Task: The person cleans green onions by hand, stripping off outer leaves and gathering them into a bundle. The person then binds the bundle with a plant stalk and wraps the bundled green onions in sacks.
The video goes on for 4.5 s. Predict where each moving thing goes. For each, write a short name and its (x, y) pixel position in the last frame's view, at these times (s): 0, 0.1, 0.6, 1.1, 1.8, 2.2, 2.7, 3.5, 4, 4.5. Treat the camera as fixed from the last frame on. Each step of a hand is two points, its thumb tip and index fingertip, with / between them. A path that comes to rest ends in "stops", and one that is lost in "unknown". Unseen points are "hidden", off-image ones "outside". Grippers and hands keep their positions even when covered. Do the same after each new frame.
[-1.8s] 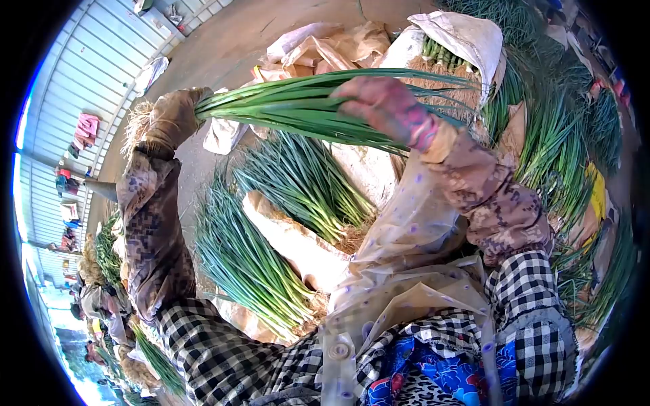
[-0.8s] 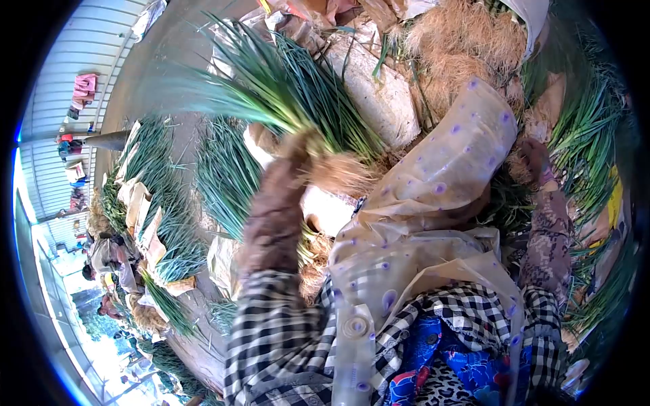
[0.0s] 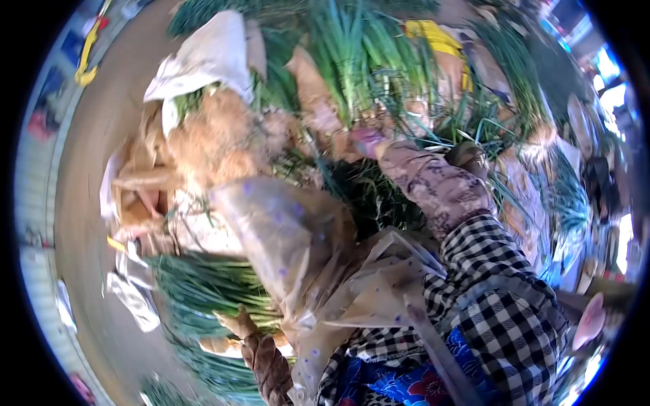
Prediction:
bunch of green onions with roots: (381, 71) (381, 71) (381, 71) (400, 74) (384, 40) (351, 66) (354, 75) (362, 88) (369, 83) (384, 90)
left hand: (241, 306)/(216, 309) (223, 287)/(195, 283) (355, 128)/(355, 114) (369, 119)/(371, 117) (342, 85)/(348, 97) (350, 101)/(339, 109) (363, 195)/(364, 185) (362, 146)/(372, 154) (358, 119)/(371, 128) (367, 136)/(367, 141)
right hand: (352, 151)/(356, 145) (352, 154)/(356, 148) (412, 165)/(413, 160) (406, 109)/(432, 104) (393, 68)/(386, 68) (360, 133)/(373, 109) (391, 133)/(389, 132) (360, 100)/(358, 104) (435, 130)/(431, 133) (371, 147)/(377, 133)

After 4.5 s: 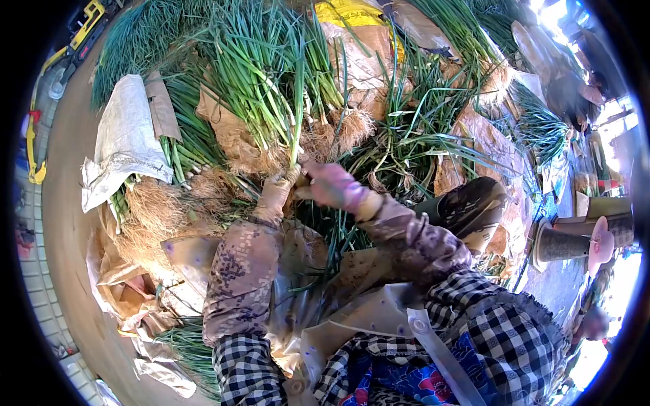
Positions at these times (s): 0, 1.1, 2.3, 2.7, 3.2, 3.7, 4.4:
bunch of green onions with roots: (299, 107) (171, 97) (277, 111) (291, 85) (237, 128) (240, 159) (241, 168)
left hand: (296, 170)/(299, 173) (199, 138)/(203, 126) (299, 179)/(306, 180) (309, 183)/(316, 173) (303, 208)/(311, 204) (296, 208)/(305, 204) (297, 208)/(300, 199)
right hand: (304, 184)/(306, 163) (334, 185)/(329, 167) (318, 140)/(313, 140) (279, 75)/(270, 68) (257, 132)/(264, 120) (302, 163)/(304, 169) (297, 190)/(294, 189)

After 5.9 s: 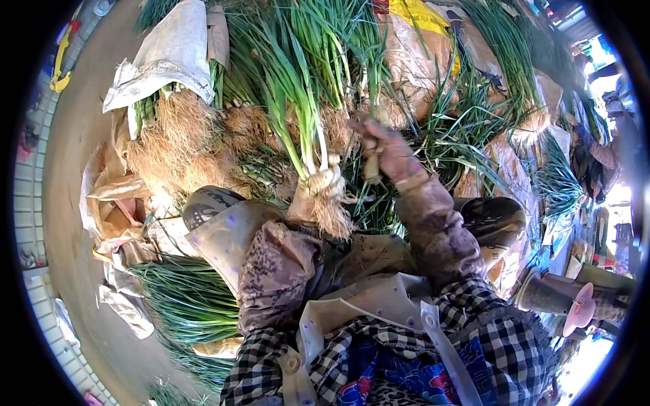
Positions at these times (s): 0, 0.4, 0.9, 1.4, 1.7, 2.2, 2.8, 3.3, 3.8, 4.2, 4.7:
bunch of green onions with roots: (297, 112) (300, 112) (290, 108) (325, 112) (332, 115) (324, 122) (320, 111) (318, 112) (312, 117) (297, 128) (298, 128)
stripped outer onion leaves: (374, 107) (411, 114) (451, 124) (427, 130) (378, 95) (367, 99) (302, 123) (387, 127) (461, 120) hidden hidden
left hand: (327, 173)/(336, 160) (318, 172)/(326, 164) (305, 160)/(324, 152) (356, 186)/(351, 170) (351, 185)/(345, 169) (347, 180)/(348, 171) (342, 180)/(343, 170) (338, 160)/(345, 164) (329, 166)/(332, 164) (331, 168)/(334, 171) (338, 173)/(340, 171)
right hand: (376, 118)/(363, 121) (312, 94)/(321, 94) (467, 129)/(461, 129) (415, 124)/(409, 112) (340, 133)/(346, 126) (351, 120)/(350, 120) (323, 150)/(323, 139) (389, 156)/(382, 153) (410, 140)/(419, 125) (346, 143)/(343, 148) (325, 134)/(327, 132)

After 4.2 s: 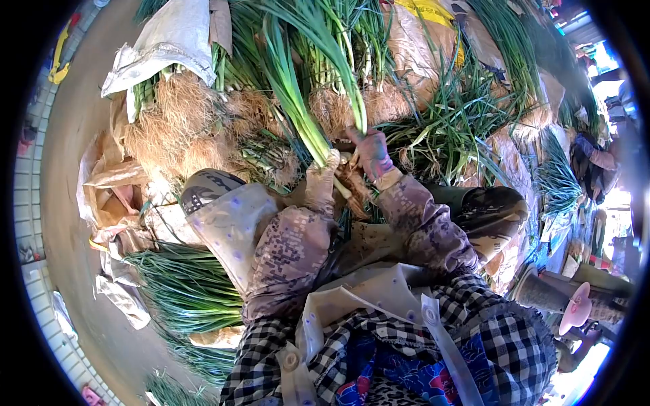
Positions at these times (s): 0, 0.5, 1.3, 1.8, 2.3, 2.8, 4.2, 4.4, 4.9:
bunch of green onions with roots: (300, 112) (301, 111) (288, 107) (288, 122) (294, 112) (300, 117) (263, 85) (221, 82) (259, 87)
left hand: (335, 153)/(337, 156) (341, 158)/(343, 156) (326, 152)/(327, 143) (330, 162)/(332, 159) (319, 155)/(337, 155) (313, 148)/(332, 151) (284, 123)/(292, 113) (236, 123)/(249, 107) (288, 118)/(302, 107)
right hand: (350, 128)/(347, 133) (330, 117)/(331, 116) (419, 130)/(416, 130) (343, 132)/(346, 134) (339, 117)/(336, 118) (342, 135)/(336, 128) (348, 179)/(337, 168) (394, 121)/(395, 114) (351, 156)/(352, 148)

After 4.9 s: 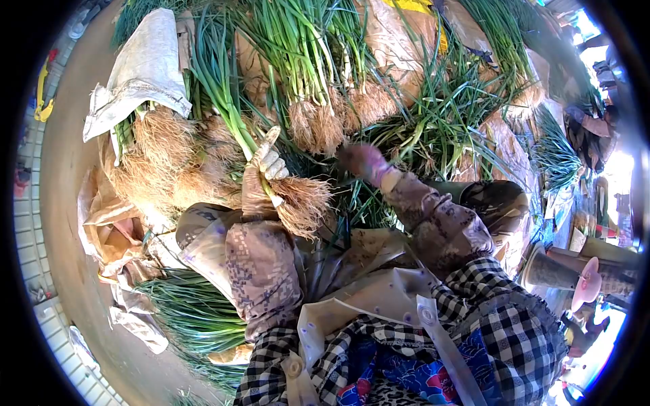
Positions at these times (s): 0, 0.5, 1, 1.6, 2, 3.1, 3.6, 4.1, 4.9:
bunch of green onions with roots: (232, 117) (213, 121) (243, 117) (266, 130) (260, 135) (288, 136) (261, 130) (271, 120) (256, 131)
handful of untrimmed green onions: (315, 61) (347, 11) (345, 42) (310, 96) (305, 96) (321, 108) hidden hidden hidden
left hand: (266, 145)/(279, 129) (251, 158)/(256, 126) (291, 153)/(294, 131) (301, 163)/(305, 160) (292, 165)/(296, 160) (307, 186)/(321, 173) (277, 166)/(286, 159) (278, 165)/(294, 158) (300, 166)/(301, 165)
right hand: (339, 168)/(340, 159) (416, 50)/(407, 54) (372, 101)/(373, 88) (343, 99)/(341, 90) (305, 160)/(306, 144) (326, 82)/(326, 87) (336, 99)/(332, 110) (315, 156)/(314, 149) (384, 166)/(380, 166)

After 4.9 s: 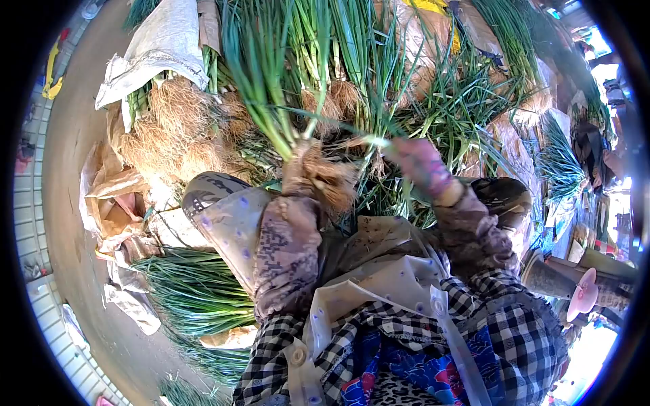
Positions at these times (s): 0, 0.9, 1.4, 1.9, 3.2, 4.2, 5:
bunch of green onions with roots: (272, 107) (284, 118) (292, 118) (294, 119) (298, 115) (282, 123) (281, 121)
left hand: (312, 142)/(313, 143) (321, 166)/(328, 161) (325, 172)/(329, 169) (320, 162)/(330, 160) (323, 154)/(327, 153) (324, 162)/(324, 167) (325, 153)/(322, 153)
right hand: (396, 146)/(392, 147) (333, 177)/(334, 171) (303, 125)/(313, 118) (347, 137)/(347, 132) (370, 184)/(359, 162) (343, 131)/(343, 132) (354, 118)/(348, 123)

